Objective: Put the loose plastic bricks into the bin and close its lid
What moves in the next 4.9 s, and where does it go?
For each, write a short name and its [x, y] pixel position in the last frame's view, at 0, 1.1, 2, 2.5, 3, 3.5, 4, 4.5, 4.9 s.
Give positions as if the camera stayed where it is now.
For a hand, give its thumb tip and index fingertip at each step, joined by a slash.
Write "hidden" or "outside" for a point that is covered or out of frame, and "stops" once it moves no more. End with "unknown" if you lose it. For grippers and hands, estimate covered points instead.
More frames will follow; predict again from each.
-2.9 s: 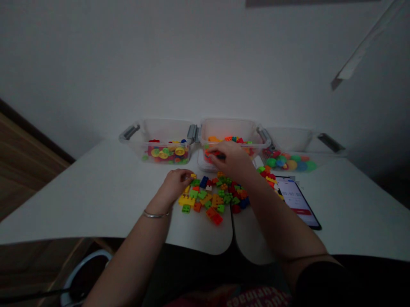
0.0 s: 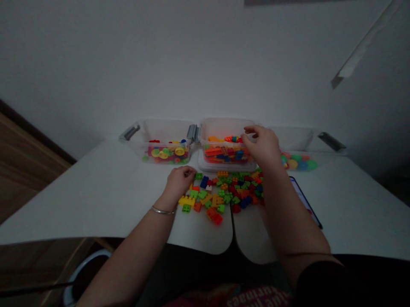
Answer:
long green brick: [199, 177] [198, 172] [243, 127] [240, 141] hidden hidden hidden hidden hidden
long yellow brick: [190, 188] [190, 188] [195, 179] [194, 178] [194, 177] [197, 174] [199, 171] [203, 169] [203, 169]
left hand: [193, 174]/[196, 174] [189, 172]/[191, 169] [195, 180]/[199, 174] [197, 183]/[199, 173] [192, 183]/[194, 173] [196, 179]/[196, 171] [196, 175]/[197, 169] stops
right hand: [243, 136]/[243, 130] [200, 175]/[197, 170] [245, 130]/[247, 125] [243, 137]/[242, 137] [245, 132]/[242, 127] [207, 159]/[203, 155] [201, 173]/[199, 170] [204, 173]/[199, 164] [205, 174]/[199, 167]

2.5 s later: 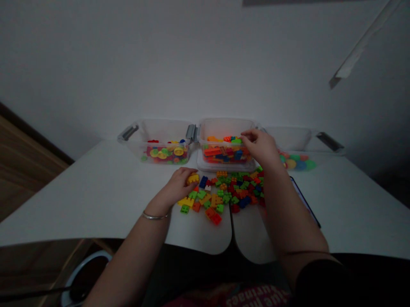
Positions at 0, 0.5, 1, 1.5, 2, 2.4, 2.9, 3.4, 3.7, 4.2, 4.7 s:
long yellow brick: [193, 178] [192, 177] [196, 175] [197, 171] [201, 169] [201, 169] [213, 149] [246, 131] [243, 140] stops
left hand: [196, 183]/[198, 173] [191, 183]/[192, 173] [194, 179]/[195, 171] [195, 175]/[196, 169] [194, 172]/[196, 167] [193, 175]/[195, 171] [187, 173]/[188, 169] [188, 174]/[193, 168] [188, 174]/[193, 168] [190, 174]/[194, 168] [190, 172]/[191, 164]
right hand: [242, 137]/[241, 137] [244, 132]/[240, 127] [206, 160]/[202, 155] [199, 173]/[198, 170] [203, 173]/[198, 164] [203, 174]/[198, 168] [219, 153]/[213, 141] [251, 133]/[248, 129] [245, 136]/[243, 138] [247, 129]/[244, 131] [210, 154]/[205, 152]

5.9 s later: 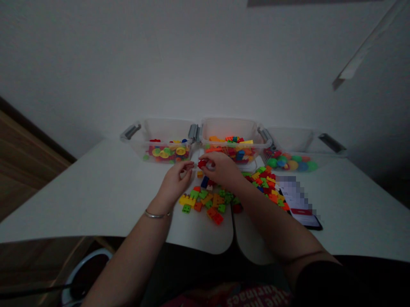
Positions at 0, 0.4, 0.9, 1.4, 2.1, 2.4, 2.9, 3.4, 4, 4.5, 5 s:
small red brick: [202, 163] [218, 145] [251, 129] [247, 139] hidden hidden hidden hidden hidden hidden hidden
small amber brick: [200, 174] [200, 174] [200, 174] [200, 174] [197, 178] [195, 176] [198, 170] [198, 171] [223, 142] [245, 136] hidden
left hand: [192, 171]/[194, 164] [192, 175]/[198, 170] [193, 176]/[199, 172] [196, 178]/[201, 174] [196, 181]/[198, 176] [197, 178]/[196, 175] [198, 171]/[193, 166] [198, 172]/[194, 167] [196, 170]/[195, 170] [196, 170]/[195, 170] [197, 173]/[197, 171]
right hand: [202, 167]/[199, 160] [219, 150]/[214, 143] [251, 133]/[250, 128] [246, 138]/[246, 138] [235, 136]/[232, 130] [212, 154]/[208, 149] [199, 175]/[195, 169] [198, 175]/[195, 169] [225, 146]/[223, 139] [246, 137]/[245, 137] [247, 136]/[245, 136]

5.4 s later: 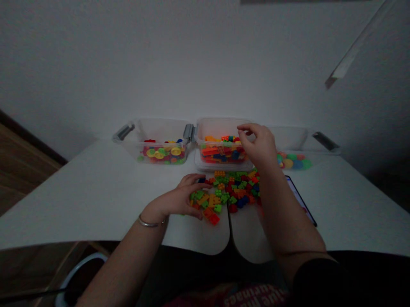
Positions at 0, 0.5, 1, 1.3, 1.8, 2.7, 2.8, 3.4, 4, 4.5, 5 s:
square red brick: hidden [206, 172] [206, 172] [206, 172] [207, 172] [209, 172] [209, 172] [234, 130] [251, 137] hidden hidden
large yellow brick: [185, 200] [186, 196] [188, 193] [189, 190] [189, 188] stops
long blue brick: [201, 181] [199, 176] [196, 172] [200, 173] stops
left hand: [202, 220]/[211, 188] [204, 196]/[207, 178] [188, 220]/[196, 175] [195, 204]/[194, 169] [199, 190]/[199, 169] [195, 184]/[193, 171] [195, 184]/[193, 171] [189, 175]/[188, 169] [189, 177]/[190, 172] [191, 176]/[190, 172] [191, 173]/[191, 163]
right hand: [240, 132]/[237, 130] [216, 146]/[212, 145] [207, 155]/[202, 152] [205, 158]/[200, 155] [209, 174]/[205, 174] [211, 169]/[210, 171] [211, 168]/[210, 171] [238, 135]/[233, 126] [252, 135]/[252, 134] [252, 134]/[252, 132] [224, 141]/[218, 134]

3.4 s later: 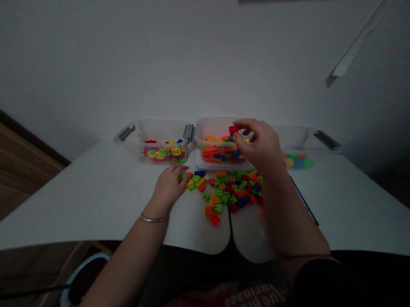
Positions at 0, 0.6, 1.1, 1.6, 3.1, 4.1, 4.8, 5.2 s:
square red brick: [233, 130] [250, 136] hidden hidden hidden hidden hidden hidden
square green brick: [183, 176] [185, 176] [185, 176] [188, 171] [222, 136] hidden hidden hidden
left hand: [190, 175]/[188, 169] [189, 176]/[191, 172] [191, 176]/[191, 172] [191, 172]/[191, 163] [189, 169]/[191, 166] [188, 176]/[192, 170] [193, 179]/[193, 170] [196, 184]/[194, 172]
right hand: [237, 135]/[232, 126] [252, 134]/[252, 134] [252, 134]/[251, 131] [223, 140]/[217, 134] [224, 141]/[220, 131] [248, 135]/[249, 137] [207, 155]/[203, 151] [196, 177]/[195, 173]

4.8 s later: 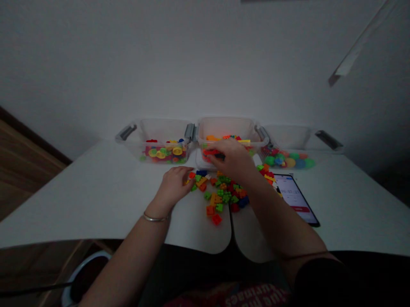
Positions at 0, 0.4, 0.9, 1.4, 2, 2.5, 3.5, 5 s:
square green brick: [198, 177] [199, 177] [200, 177] [201, 170] [228, 137] [247, 133] [230, 138] [230, 138]
large yellow brick: [190, 182] [190, 181] [190, 182] [191, 182] [192, 181] [189, 182] [190, 175] [196, 176]
small green brick: hidden hidden hidden [193, 185] [195, 184] [195, 183] [195, 177] hidden
left hand: [194, 179]/[194, 170] [198, 183]/[195, 171] [199, 187]/[195, 173] [197, 187]/[196, 173] [201, 186]/[192, 162] [195, 187]/[190, 175] [196, 179]/[192, 171] [198, 182]/[199, 169]
right hand: [209, 155]/[205, 151] [197, 177]/[197, 172] [201, 178]/[198, 175] [204, 171]/[199, 165] [231, 141]/[224, 131] [248, 134]/[250, 130] [236, 134]/[231, 128] [200, 175]/[198, 170]

